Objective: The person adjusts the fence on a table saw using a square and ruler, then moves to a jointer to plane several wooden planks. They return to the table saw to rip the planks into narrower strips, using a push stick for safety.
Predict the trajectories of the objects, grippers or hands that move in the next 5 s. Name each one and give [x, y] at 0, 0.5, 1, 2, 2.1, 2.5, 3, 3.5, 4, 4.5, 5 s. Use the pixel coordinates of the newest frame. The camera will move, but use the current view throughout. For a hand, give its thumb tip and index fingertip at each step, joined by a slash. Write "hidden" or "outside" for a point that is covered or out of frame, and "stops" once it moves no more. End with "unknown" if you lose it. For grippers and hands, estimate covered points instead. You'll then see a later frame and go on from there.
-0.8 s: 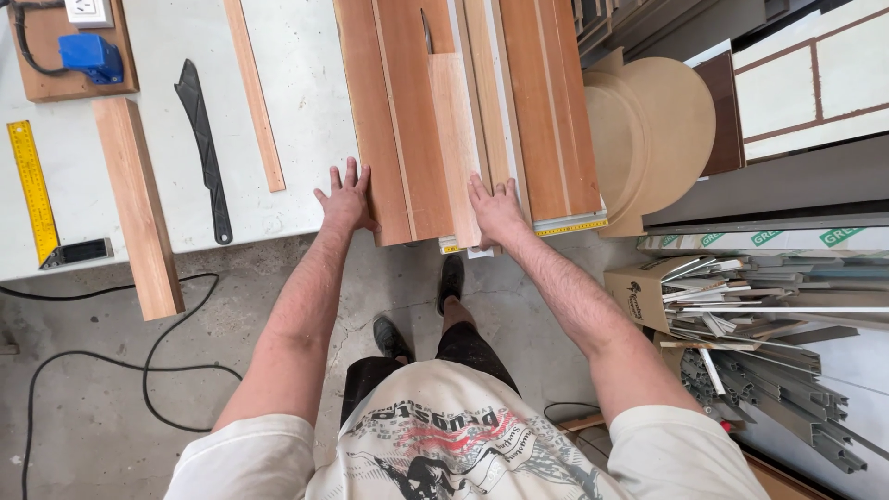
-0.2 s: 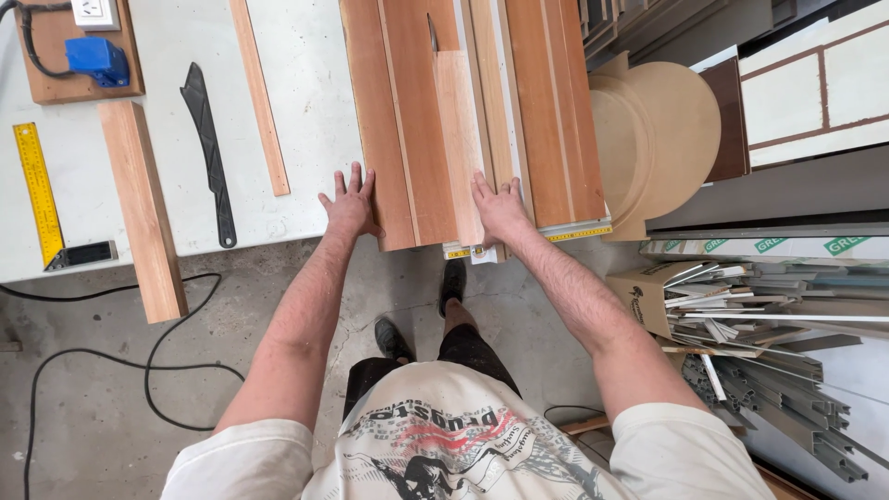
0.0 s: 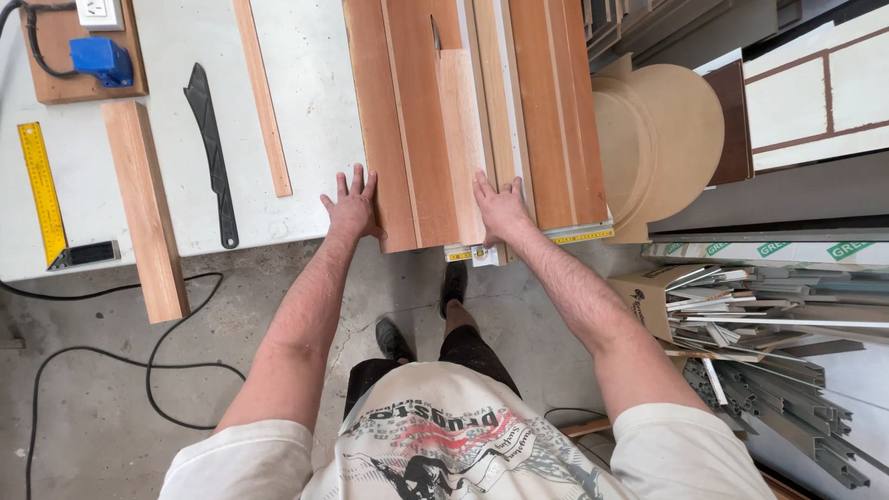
wide pale wooden plank: [461, 146] [461, 136] [460, 122] [459, 96] [458, 93] [457, 83] [454, 68] [451, 56] [450, 43] [449, 25] [449, 12]
right hand: [489, 247]/[475, 184] [488, 237]/[475, 173] [487, 224]/[473, 162] [484, 198]/[471, 135] [483, 195]/[470, 132] [482, 186]/[468, 121] [479, 172]/[465, 110] [479, 160]/[463, 97] [477, 148]/[463, 83] [475, 134]/[463, 70] [474, 122]/[461, 58]

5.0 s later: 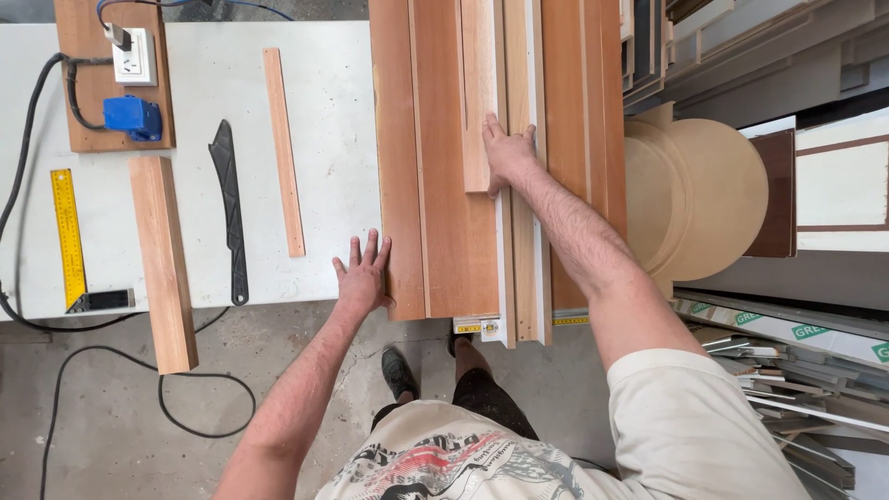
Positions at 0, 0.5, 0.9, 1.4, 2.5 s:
wide pale wooden plank: [476, 85] [476, 73] [476, 63] [475, 51] [477, 24]
right hand: [492, 196]/[486, 129] [493, 188]/[486, 119] [492, 177]/[486, 108] [492, 165]/[485, 97] [492, 142]/[486, 72]

